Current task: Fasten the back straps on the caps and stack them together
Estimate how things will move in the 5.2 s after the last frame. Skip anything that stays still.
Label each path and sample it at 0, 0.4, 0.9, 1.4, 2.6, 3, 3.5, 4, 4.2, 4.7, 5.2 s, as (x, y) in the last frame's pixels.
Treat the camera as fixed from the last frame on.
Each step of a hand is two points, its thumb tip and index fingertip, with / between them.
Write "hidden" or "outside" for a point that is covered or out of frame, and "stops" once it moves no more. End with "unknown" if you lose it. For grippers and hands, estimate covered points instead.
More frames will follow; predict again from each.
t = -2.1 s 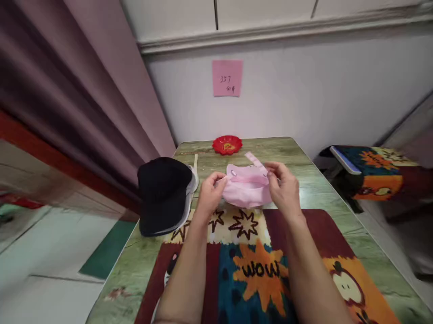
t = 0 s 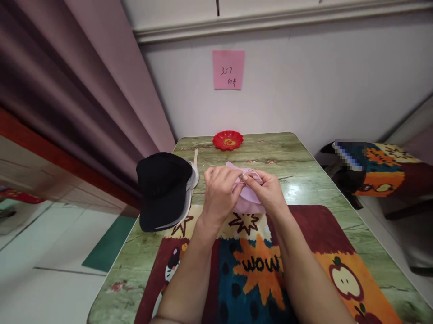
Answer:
pink baseball cap: (247, 190) (248, 189) (244, 191) (238, 182) (241, 183) stops
left hand: (244, 182)/(244, 176) (237, 178)/(238, 173) (235, 184)/(236, 180) (231, 179)/(232, 175) (238, 177)/(236, 169) (242, 178)/(241, 170) (244, 179)/(242, 171) (242, 179)/(242, 171) (242, 182)/(244, 173) stops
right hand: (243, 177)/(243, 182) (251, 178)/(249, 172) (251, 195)/(260, 194) (257, 181)/(251, 179) (255, 174)/(248, 173) (250, 171)/(248, 181) (249, 171)/(248, 183) (245, 175)/(245, 185) (246, 178)/(245, 185) stops

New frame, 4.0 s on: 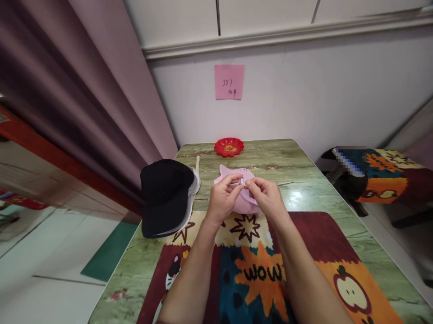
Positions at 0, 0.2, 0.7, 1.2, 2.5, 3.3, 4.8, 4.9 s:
left hand: (243, 185)/(243, 178) (243, 188)/(245, 179) (245, 188)/(244, 180) (245, 190)/(245, 182) (247, 188)/(246, 181) (242, 182)/(239, 187) (238, 182)/(231, 185) (234, 182)/(225, 186)
right hand: (246, 181)/(246, 191) (247, 184)/(246, 191) (246, 184)/(246, 193) (246, 185)/(245, 192) (246, 183)/(245, 188) (244, 183)/(243, 185) (241, 188)/(239, 175) (244, 191)/(243, 178)

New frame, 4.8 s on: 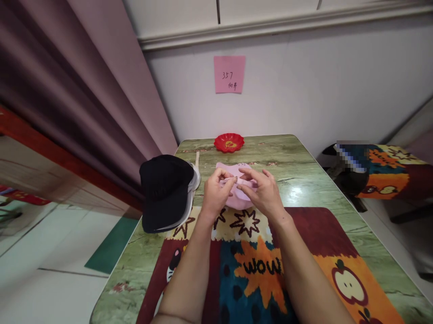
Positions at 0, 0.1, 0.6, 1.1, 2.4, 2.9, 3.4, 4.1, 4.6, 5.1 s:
left hand: (238, 178)/(231, 180) (234, 177)/(224, 181) (237, 178)/(230, 181) (240, 180)/(239, 181) (235, 179)/(233, 185) (236, 178)/(235, 185) (246, 190)/(242, 170) (248, 188)/(244, 180) (249, 186)/(245, 178) (249, 185)/(247, 181)
right hand: (241, 184)/(239, 171) (243, 186)/(243, 173) (245, 180)/(246, 176) (246, 179)/(243, 180) (243, 187)/(238, 179) (243, 182)/(240, 173) (248, 179)/(245, 182) (249, 176)/(250, 182) (252, 175)/(253, 180) (254, 176)/(254, 181)

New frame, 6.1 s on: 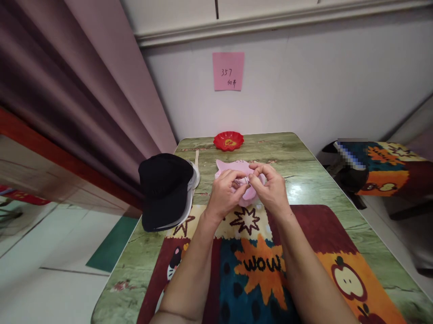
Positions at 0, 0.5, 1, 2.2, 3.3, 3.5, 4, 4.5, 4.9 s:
left hand: (248, 184)/(247, 181) (247, 185)/(248, 180) (247, 184)/(248, 179) (247, 182)/(244, 184) (243, 182)/(239, 183) (243, 182)/(241, 182) (242, 179)/(240, 177) (240, 176)/(235, 181) (235, 176)/(230, 179)
right hand: (251, 176)/(254, 181) (250, 180)/(251, 183) (248, 180)/(250, 183) (247, 178)/(250, 183) (243, 183)/(240, 176) (242, 182)/(238, 176) (242, 179)/(241, 173) (241, 182)/(238, 176) (240, 181)/(239, 176)

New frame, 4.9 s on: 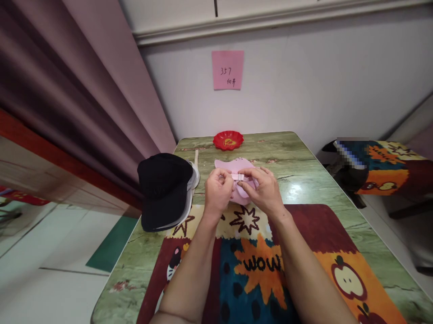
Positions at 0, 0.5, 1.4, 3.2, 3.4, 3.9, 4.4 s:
pink baseball cap: (239, 182) (239, 182) (240, 182) (242, 182) (242, 182) (243, 182) (250, 192)
left hand: (235, 176)/(230, 179) (238, 178)/(233, 169) (238, 179)/(233, 177) (220, 169)/(220, 167) (206, 171)/(208, 164) (217, 181)/(223, 175) (223, 166)/(225, 166)
right hand: (240, 181)/(238, 176) (242, 181)/(237, 174) (243, 179)/(242, 182) (267, 168)/(261, 164) (278, 180)/(269, 173) (267, 184)/(261, 178) (270, 167)/(270, 167)

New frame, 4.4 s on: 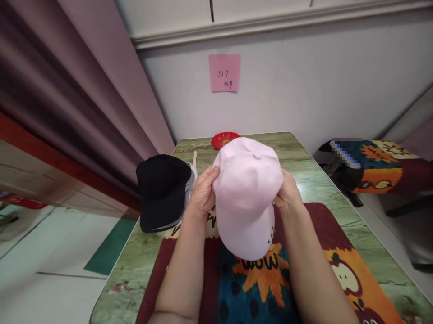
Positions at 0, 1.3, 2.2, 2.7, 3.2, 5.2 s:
pink baseball cap: (247, 192) (240, 155) (285, 167) (288, 167) stops
black baseball cap: (162, 191) (162, 191) (162, 191) (162, 191) (162, 191) (139, 177)
left hand: (220, 167)/(222, 167) (232, 170)/(231, 170) (237, 173)/(234, 175) (237, 173)/(234, 175) (235, 177)/(235, 180) (116, 181)/(114, 187)
right hand: (266, 167)/(266, 167) (274, 166)/(275, 164) (306, 181)/(316, 180) unknown

